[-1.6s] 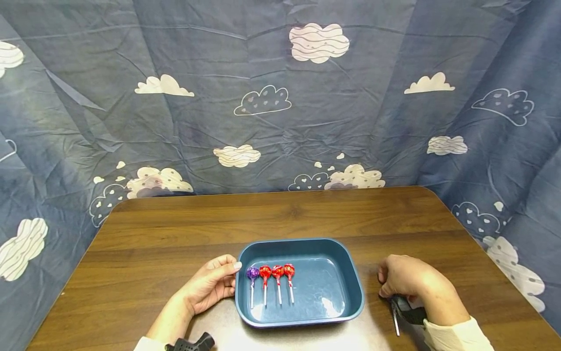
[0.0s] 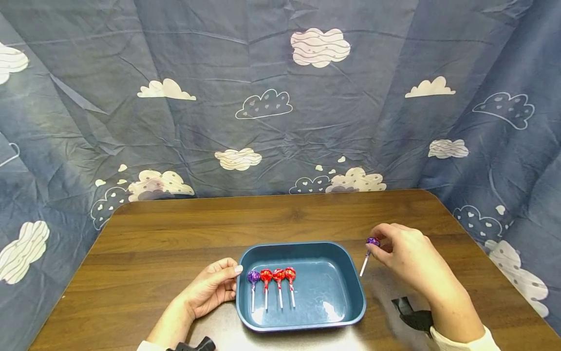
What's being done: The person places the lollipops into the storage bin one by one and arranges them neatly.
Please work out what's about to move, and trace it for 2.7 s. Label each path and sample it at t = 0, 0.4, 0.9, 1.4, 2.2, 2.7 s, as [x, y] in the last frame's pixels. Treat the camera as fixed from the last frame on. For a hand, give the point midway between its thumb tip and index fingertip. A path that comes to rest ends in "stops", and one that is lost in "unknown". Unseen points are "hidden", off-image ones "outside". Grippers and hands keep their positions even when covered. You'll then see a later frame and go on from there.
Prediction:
purple lollipop: [370, 251] [342, 240] [309, 257] [298, 271] [303, 281] [303, 280]
right hand: [375, 243] [350, 236] [315, 250] [306, 263] [310, 271] [308, 271]

